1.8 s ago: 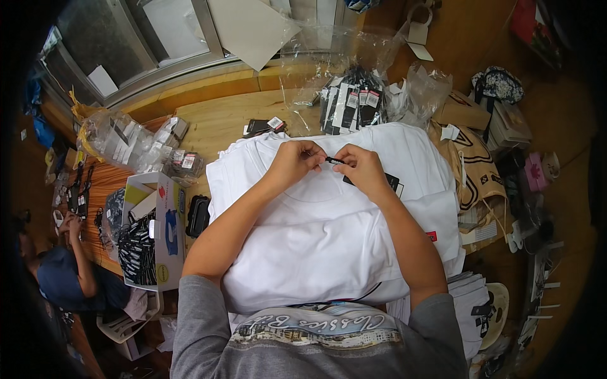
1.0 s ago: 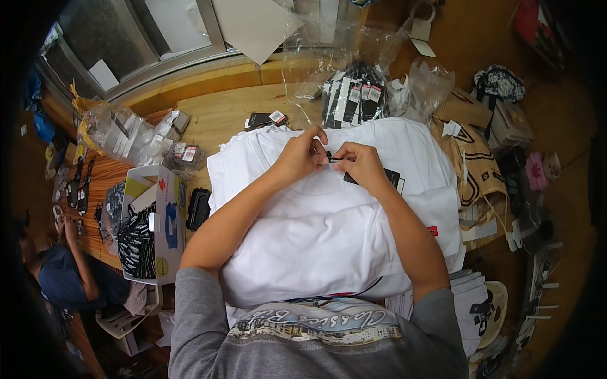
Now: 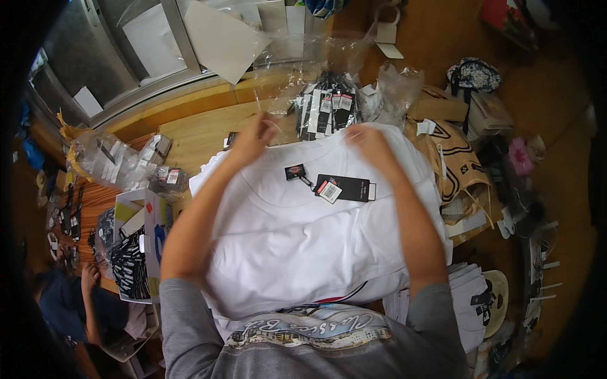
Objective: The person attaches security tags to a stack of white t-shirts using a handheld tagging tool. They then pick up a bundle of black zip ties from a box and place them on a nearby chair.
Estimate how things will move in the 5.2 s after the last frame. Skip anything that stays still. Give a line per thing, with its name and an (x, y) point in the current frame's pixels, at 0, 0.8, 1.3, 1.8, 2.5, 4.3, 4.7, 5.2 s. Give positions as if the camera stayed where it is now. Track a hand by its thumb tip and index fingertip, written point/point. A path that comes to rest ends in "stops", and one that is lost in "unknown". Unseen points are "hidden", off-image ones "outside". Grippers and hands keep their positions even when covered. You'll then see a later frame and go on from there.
white t-shirt: (308, 201) (294, 197) (311, 254) stops
white t-shirt: hidden hidden (304, 180) (304, 180) (304, 180) (311, 192) stops
black hang tag set with string: (231, 140) (231, 140) (231, 140) (253, 137) (241, 93) (383, 138) (381, 143) (379, 143)
left hand: (277, 130)/(273, 123) (165, 167)/(163, 169) (242, 231)/(251, 213) (254, 145)/(254, 133) (235, 70)/(231, 75) (293, 176)/(290, 172) stops
right hand: (347, 140)/(347, 135) (409, 123)/(412, 113) (440, 138)/(433, 132) (288, 258)/(264, 230) (283, 208)/(275, 192) (327, 151)/(323, 149) (313, 163)/(315, 162) (313, 165)/(315, 166)

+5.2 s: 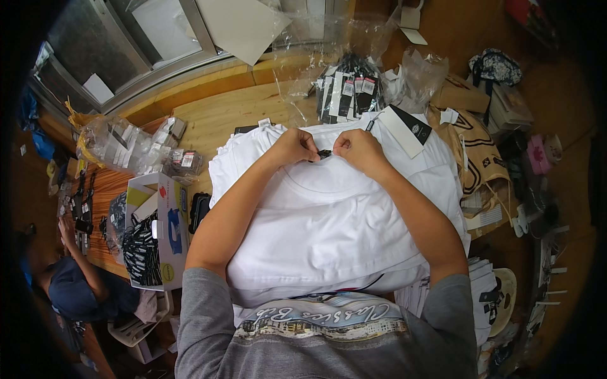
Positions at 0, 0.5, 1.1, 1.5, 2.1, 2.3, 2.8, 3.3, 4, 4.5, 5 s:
white t-shirt: (330, 178) (326, 176) (257, 172) (329, 177) (329, 177) (329, 177) (329, 177) (329, 177) (329, 177) (329, 177) (321, 170)
black hang tag set with string: (406, 130) (395, 132) (384, 134) (377, 136) (389, 134) (386, 134) (372, 161) (369, 159) (377, 143) (377, 153) (390, 167)
left hand: (318, 160)/(314, 155) (341, 139)/(331, 133) (321, 133)/(316, 129) (295, 144)/(297, 145) (299, 112)/(300, 114) (304, 116)/(306, 115) (330, 134)/(331, 133) (331, 138)/(329, 129) (307, 112)/(313, 111) (286, 115)/(296, 115) (236, 144)/(234, 137)
right hand: (336, 151)/(339, 151) (334, 150)/(331, 152) (317, 136)/(319, 135) (333, 145)/(337, 153) (347, 149)/(343, 138) (343, 151)/(339, 142) (349, 142)/(344, 137) (348, 138)/(344, 133) (326, 157)/(321, 151) (306, 164)/(304, 163) (314, 142)/(307, 138)

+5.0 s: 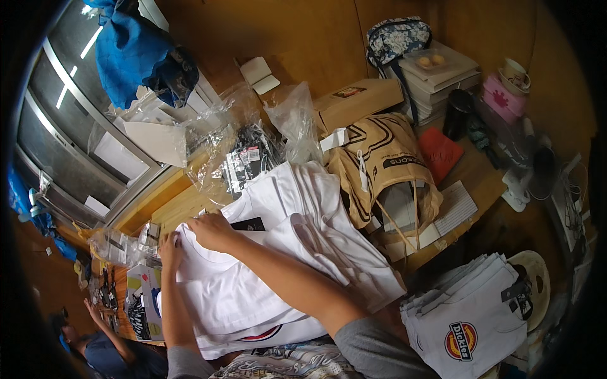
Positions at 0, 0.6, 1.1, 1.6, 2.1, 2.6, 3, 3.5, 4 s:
white t-shirt: (237, 242) (239, 243) (231, 246) (223, 296) stops
black hang tag set with string: hidden hidden hidden hidden (180, 228) (196, 213) (158, 189) (150, 206) (271, 196)
left hand: (176, 238)/(175, 233) (169, 260)/(162, 251) (151, 249)/(149, 248) (155, 321)/(155, 318) (165, 235)/(166, 233) (195, 223)/(187, 215) (155, 197)/(155, 189) (139, 220)/(143, 208) (216, 226)/(215, 220)
right hand: (195, 229)/(194, 227) (228, 249)/(220, 240) (301, 165)/(302, 155) (369, 207)/(369, 206) (257, 280)/(243, 250) (257, 309)/(241, 286) (198, 195)/(185, 181) (189, 189)/(193, 186) (189, 85)/(188, 68)

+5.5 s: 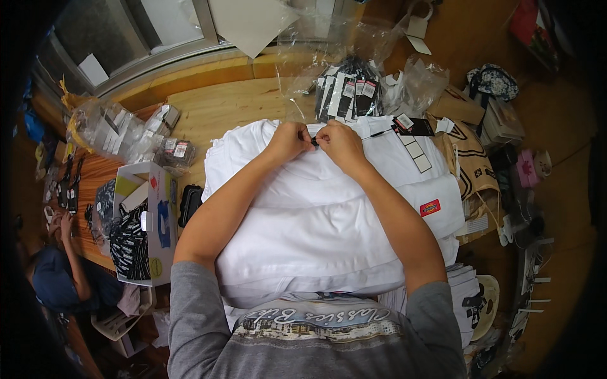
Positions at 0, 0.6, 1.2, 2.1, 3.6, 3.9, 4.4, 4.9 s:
black hang tag set with string: (413, 131) (405, 133) (383, 142) (385, 139) (402, 165) stops
left hand: (311, 148)/(305, 144) (308, 147)/(304, 143) (300, 141)/(300, 137) (306, 143)/(304, 142) (290, 109)/(289, 99) (291, 133)/(298, 130) (294, 156)/(295, 153) (317, 154)/(317, 148)
right hand: (322, 140)/(321, 141) (316, 150)/(316, 146) (315, 146)/(315, 151) (310, 148)/(317, 141) (345, 144)/(342, 142) (347, 146)/(343, 143) (345, 146)/(344, 146) (347, 141)/(343, 141)

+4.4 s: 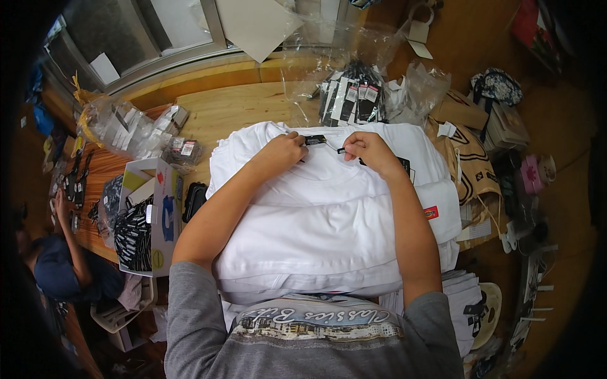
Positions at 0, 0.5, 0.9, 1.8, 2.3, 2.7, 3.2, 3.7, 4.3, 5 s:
white t-shirt: (322, 178) (322, 178) (322, 178) (322, 178) (322, 178) (322, 178) (317, 174) (317, 176) (332, 231) (332, 231)
black hang tag set with string: (401, 167) (403, 166) (399, 163) (384, 164) (376, 165) (376, 164) (360, 170) (360, 170) hidden hidden
left hand: (297, 157)/(298, 154) (318, 155)/(318, 149) (325, 151)/(324, 149) (325, 152)/(322, 152) (318, 112)/(319, 108) (329, 96)/(335, 100) (224, 152)/(222, 142) (215, 160)/(218, 145) (210, 195)/(209, 189) (237, 125)/(234, 110)
right hand: (346, 148)/(346, 148) (348, 143)/(345, 143) (347, 141)/(344, 142) (339, 143)/(338, 144) (331, 142)/(329, 142) (326, 142)/(326, 143) (409, 132)/(415, 124) (440, 132)/(442, 124) (454, 224)/(448, 217) (308, 210)/(286, 185)

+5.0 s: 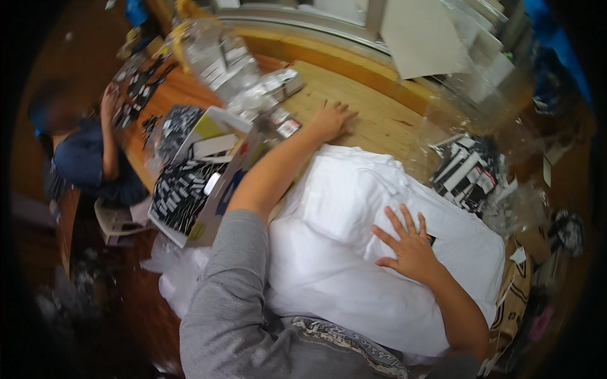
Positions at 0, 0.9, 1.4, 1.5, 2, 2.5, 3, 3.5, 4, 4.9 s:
black hang tag set with string: hidden hidden (298, 117) (362, 129) (483, 237) (463, 272) (473, 272) (486, 281) (464, 268) (467, 265)
left hand: (348, 129)/(352, 111) (206, 135)/(203, 131) (276, 74)/(270, 72) (353, 101)/(342, 96) (407, 195)/(417, 194) (440, 203)/(443, 200) (418, 233)/(428, 227) (412, 225)/(415, 215) (412, 222)/(415, 216) (416, 225)/(416, 219)
right hand: (376, 265)/(372, 230) (382, 257)/(377, 224) (353, 225)/(368, 176) (343, 212)/(364, 145) (481, 228)/(485, 206) (444, 219)/(452, 200) (540, 240)/(543, 231) (519, 245)/(521, 242) (521, 217)/(523, 213) (428, 228)/(429, 226)

